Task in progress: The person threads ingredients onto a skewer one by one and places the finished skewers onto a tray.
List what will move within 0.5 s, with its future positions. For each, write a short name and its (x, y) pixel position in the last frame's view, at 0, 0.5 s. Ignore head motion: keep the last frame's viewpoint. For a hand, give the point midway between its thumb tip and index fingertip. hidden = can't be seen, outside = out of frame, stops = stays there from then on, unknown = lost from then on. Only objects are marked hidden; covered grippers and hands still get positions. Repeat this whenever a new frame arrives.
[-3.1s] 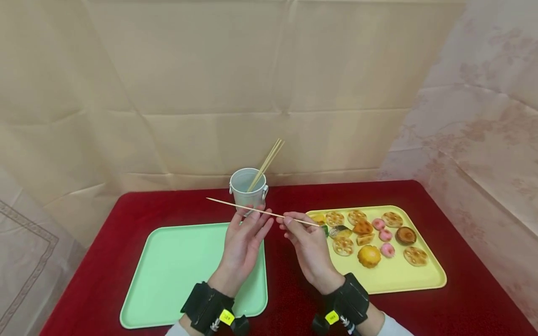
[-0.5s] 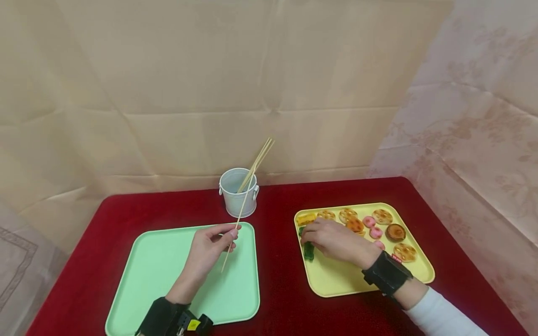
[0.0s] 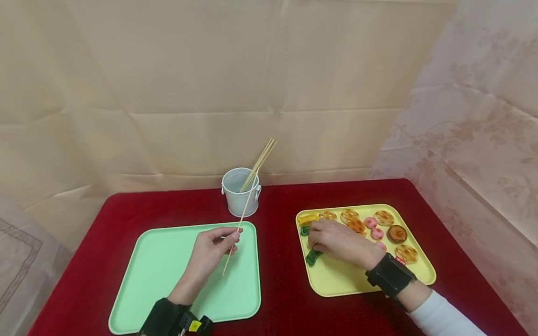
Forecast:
green pepper piece: (314, 256) (312, 243)
right hand: (313, 248) (316, 237)

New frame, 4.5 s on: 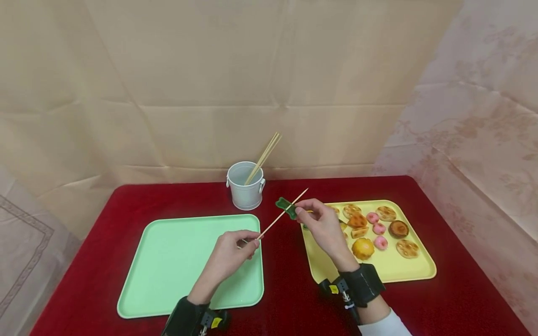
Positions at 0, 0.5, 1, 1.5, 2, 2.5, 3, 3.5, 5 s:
bamboo skewer: (272, 224) (274, 225) (275, 221) (273, 221) (272, 220) (269, 220) (259, 217) stops
green pepper piece: (287, 208) (283, 212) (275, 219) (268, 226) (262, 234) (260, 233) (252, 229) stops
green pepper piece: (314, 223) (314, 223) (314, 223) (314, 223) (314, 223) (314, 223) (314, 223) (314, 223) (306, 210)
right hand: (297, 209) (292, 212) (284, 219) (279, 225) (273, 232) (289, 219) (313, 211) (319, 216) (313, 209)

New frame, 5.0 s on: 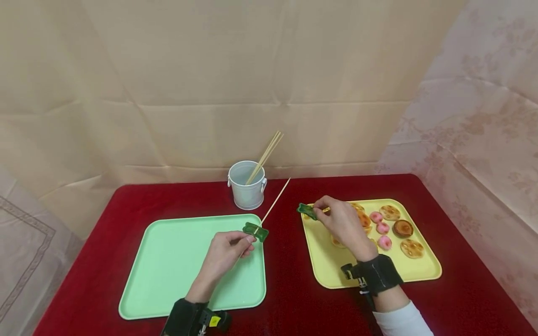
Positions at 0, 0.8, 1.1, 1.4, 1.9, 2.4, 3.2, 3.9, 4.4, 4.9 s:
bamboo skewer: (264, 218) (264, 220) (268, 227) (270, 231) (271, 231) (271, 229) (269, 225) stops
green pepper piece: (256, 231) (255, 233) (258, 239) (260, 241) (261, 241) (261, 240) (260, 237) stops
green pepper piece: (308, 211) (302, 199) (303, 196) (306, 193) (305, 194) (296, 197) (281, 209) (268, 221) stops
left hand: (256, 241) (255, 242) (256, 247) (258, 250) (259, 251) (260, 248) (260, 245) stops
right hand: (315, 209) (310, 201) (313, 198) (316, 194) (314, 195) (307, 199) (291, 210) (278, 222) (279, 221) (296, 208)

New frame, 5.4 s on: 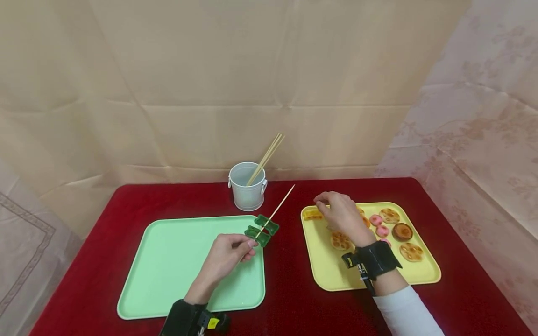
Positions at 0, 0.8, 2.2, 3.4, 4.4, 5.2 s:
yellow pepper piece: (312, 215) (312, 215) (307, 202) (302, 194) (290, 200) (275, 215)
right hand: (317, 202) (318, 210) (316, 201) (311, 195) (300, 199) (285, 215)

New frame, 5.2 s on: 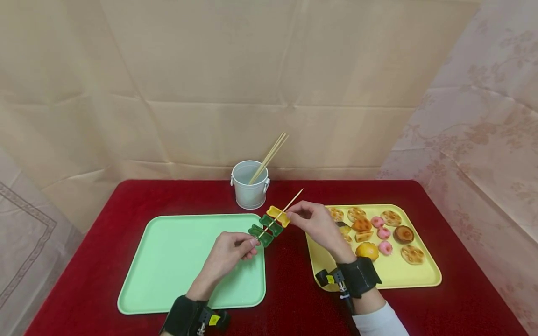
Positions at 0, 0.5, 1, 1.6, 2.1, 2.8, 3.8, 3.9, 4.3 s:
bamboo skewer: (271, 225) (272, 227) (252, 226) (185, 233) (159, 251) (154, 258) stops
green pepper piece: (261, 235) (261, 237) (243, 236) (180, 244) (157, 254) (154, 259) stops
green pepper piece: (272, 225) (272, 227) (253, 225) (187, 231) (163, 241) (159, 246) stops
yellow pepper piece: (278, 216) (279, 219) (260, 216) (193, 219) (168, 229) (162, 235) stops
left hand: (259, 244) (259, 244) (241, 245) (180, 255) (156, 266) (152, 274) (227, 208) (232, 206) (235, 205)
right hand: (287, 215) (287, 216) (297, 208) (298, 207) (297, 208) (297, 208) (295, 204) (293, 199) (285, 164)

